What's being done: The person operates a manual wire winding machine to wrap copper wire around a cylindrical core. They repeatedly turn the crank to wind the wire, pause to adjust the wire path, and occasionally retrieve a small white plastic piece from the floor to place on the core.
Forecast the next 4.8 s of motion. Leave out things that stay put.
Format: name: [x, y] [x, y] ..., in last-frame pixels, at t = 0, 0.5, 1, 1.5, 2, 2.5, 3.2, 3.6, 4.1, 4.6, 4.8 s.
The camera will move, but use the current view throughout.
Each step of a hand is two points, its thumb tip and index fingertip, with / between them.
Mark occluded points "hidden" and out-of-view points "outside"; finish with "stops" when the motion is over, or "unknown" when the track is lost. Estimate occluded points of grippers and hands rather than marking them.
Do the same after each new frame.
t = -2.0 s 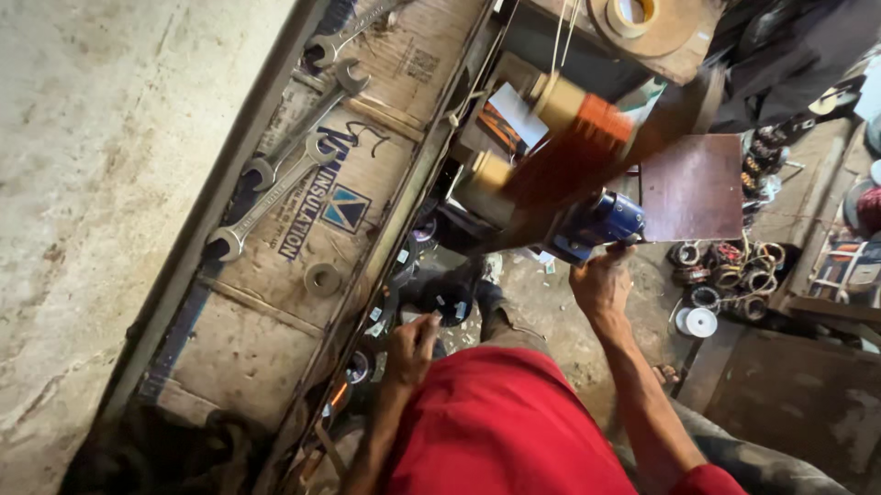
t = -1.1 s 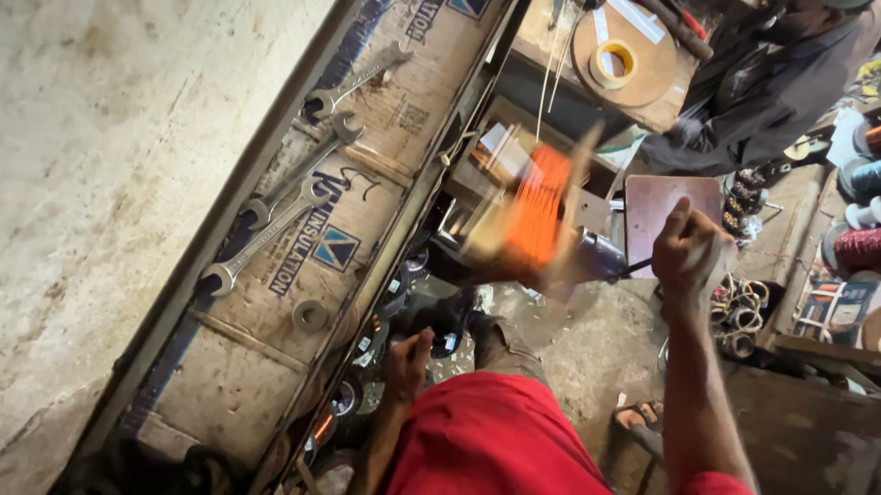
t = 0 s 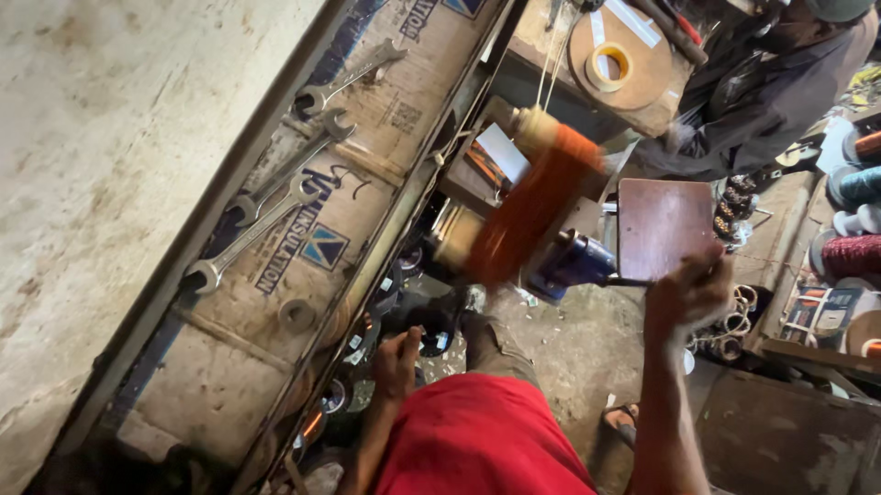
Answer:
metal crank handle: [652, 283] [605, 273] [658, 265] [588, 291] [659, 245] [600, 319] [583, 298] [656, 249] [587, 312] [632, 245] [596, 285]
right hand: [721, 248]/[692, 258] [602, 261]/[601, 257] [722, 231]/[702, 229] [591, 283]/[583, 288] [695, 212]/[679, 222] [631, 297]/[624, 293] [593, 282]/[585, 285] [719, 213]/[708, 211] [602, 293]/[600, 295] [658, 214]/[647, 217] [596, 266]/[590, 269]

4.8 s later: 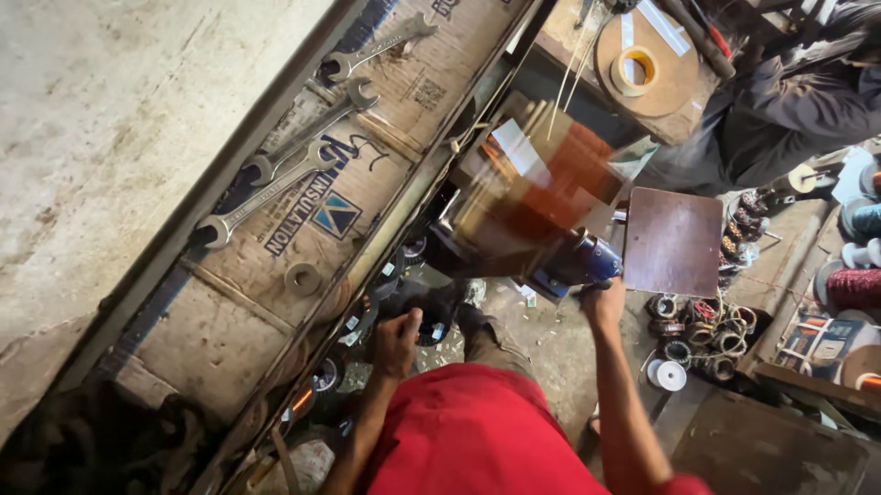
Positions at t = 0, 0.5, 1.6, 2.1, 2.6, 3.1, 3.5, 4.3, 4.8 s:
wooden winding frame with copper coil: [544, 193] [538, 205] [537, 212] [541, 204] [541, 199] [544, 206] [541, 211] [540, 202] [541, 201]
metal crank handle: [595, 286] [659, 251] [614, 259] [655, 292] [605, 283] [664, 282] [627, 257] [645, 300] [652, 244]
left hand: [417, 309]/[412, 336] [417, 307]/[416, 332] [419, 300]/[414, 327] [424, 300]/[415, 330] [423, 300]/[415, 329] [426, 301]/[420, 328] stops
right hand: [597, 267]/[590, 270] [709, 231]/[700, 218] [621, 231]/[619, 238] [707, 261]/[690, 258] [620, 250]/[615, 251] [756, 248]/[734, 246] [667, 217]/[653, 222] [717, 271]/[700, 271] [573, 259]/[595, 217]

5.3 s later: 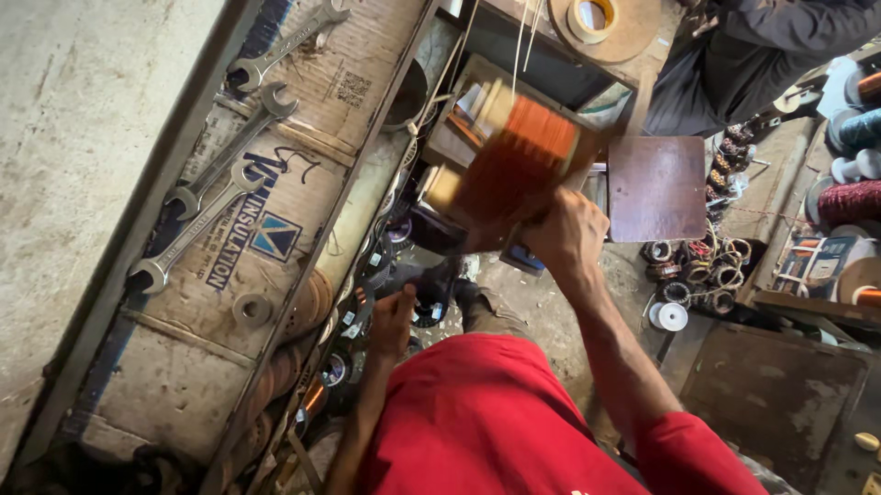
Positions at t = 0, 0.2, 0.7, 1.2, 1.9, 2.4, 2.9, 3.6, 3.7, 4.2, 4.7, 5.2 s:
wooden winding frame with copper coil: [520, 165] [518, 174] [508, 180] [511, 185] [507, 177] stops
left hand: [410, 287]/[405, 316] [423, 265]/[421, 291] [433, 256]/[430, 283] [440, 262]/[426, 287] [417, 140]/[419, 135] [429, 79]/[426, 57] outside [391, 73]/[384, 49] [393, 75]/[385, 52] [412, 55]/[402, 44] [418, 50]/[409, 46] [424, 43]/[414, 41]
right hand: [530, 210]/[544, 200] [531, 211]/[542, 200] [536, 214]/[543, 203] [546, 212]/[552, 201] outside unknown

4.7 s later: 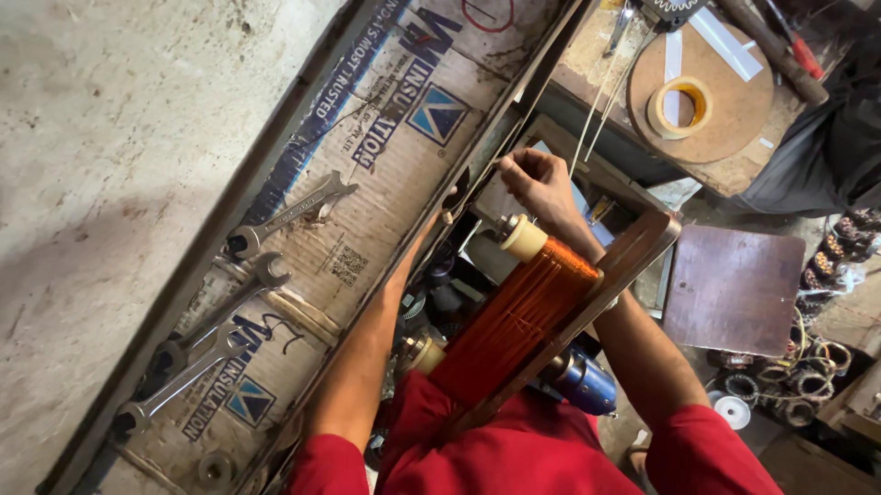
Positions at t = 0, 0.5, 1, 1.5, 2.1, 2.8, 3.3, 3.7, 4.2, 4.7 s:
short piece of copper tie wire: hidden hidden hidden hidden hidden hidden hidden [702, 396] [560, 361] [550, 336]
left hand: [441, 182]/[434, 168] [447, 178]/[439, 167] [456, 175]/[448, 166] [460, 181]/[452, 179] [418, 223]/[415, 216] unknown
right hand: [502, 161]/[502, 171] [475, 174]/[464, 182] [469, 165]/[465, 161] [476, 175]/[475, 171] [690, 265]/[685, 264] [747, 373]/[743, 369] [747, 391]/[744, 387] [727, 397]/[722, 391] [598, 380]/[596, 370] [601, 356]/[604, 347]

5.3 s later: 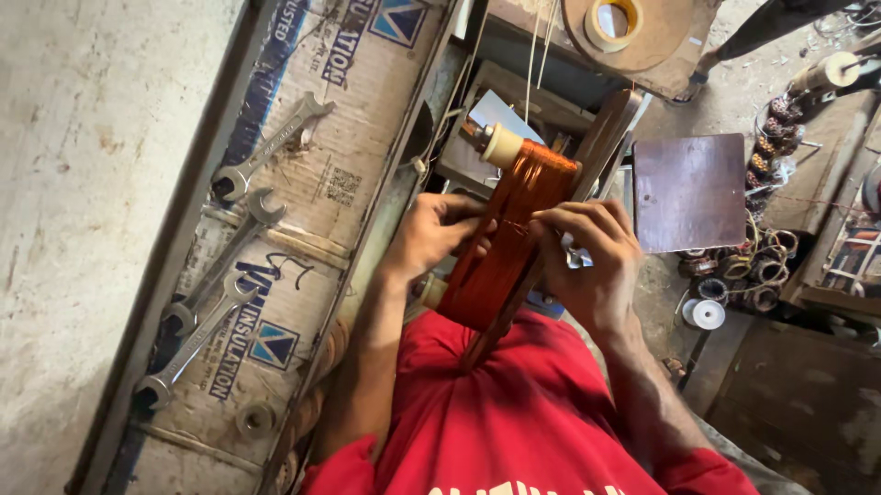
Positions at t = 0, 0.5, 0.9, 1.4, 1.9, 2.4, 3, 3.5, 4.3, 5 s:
short piece of copper tie wire: [515, 223] [506, 231] [500, 218] [499, 214] [488, 218] [494, 223] [496, 220] [504, 209] [524, 222] hidden
left hand: [484, 219]/[495, 210] [497, 227]/[496, 204] [501, 217]/[501, 206] [487, 212]/[484, 182] [478, 203]/[438, 145] [482, 222]/[448, 221] [491, 218]/[450, 212] [494, 205]/[459, 187] [447, 206]/[425, 182] [440, 305]/[447, 319]
right hand: [540, 226]/[543, 217] [517, 221]/[517, 206] [509, 219]/[513, 206] [510, 216]/[513, 202] [489, 231]/[501, 203] [500, 211]/[494, 197] [510, 217]/[505, 207] [506, 229]/[511, 210] [519, 233]/[605, 165] [515, 145]/[518, 115]

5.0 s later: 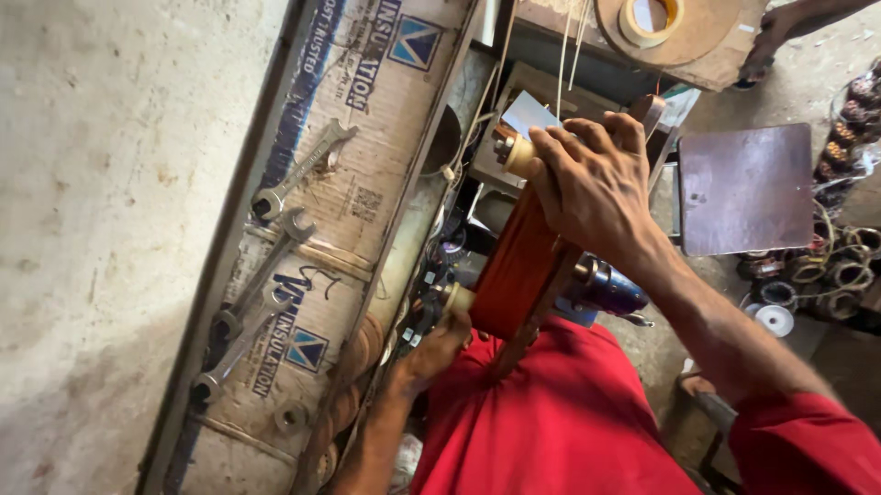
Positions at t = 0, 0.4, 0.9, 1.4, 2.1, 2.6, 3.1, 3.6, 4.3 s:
left hand: [465, 314]/[472, 328] [477, 311]/[486, 334] [475, 318]/[477, 320] [462, 340]/[473, 342] [513, 445]/[513, 443] outside [477, 413]/[471, 406] [529, 355]/[530, 347] [537, 419]/[539, 416]
right hand: [533, 163]/[537, 134] [543, 157]/[548, 147] [544, 159]/[550, 147] [509, 359]/[499, 351] [534, 445]/[525, 439] [573, 454]/[561, 437] [588, 364]/[580, 347] [561, 494]/[551, 487] outside

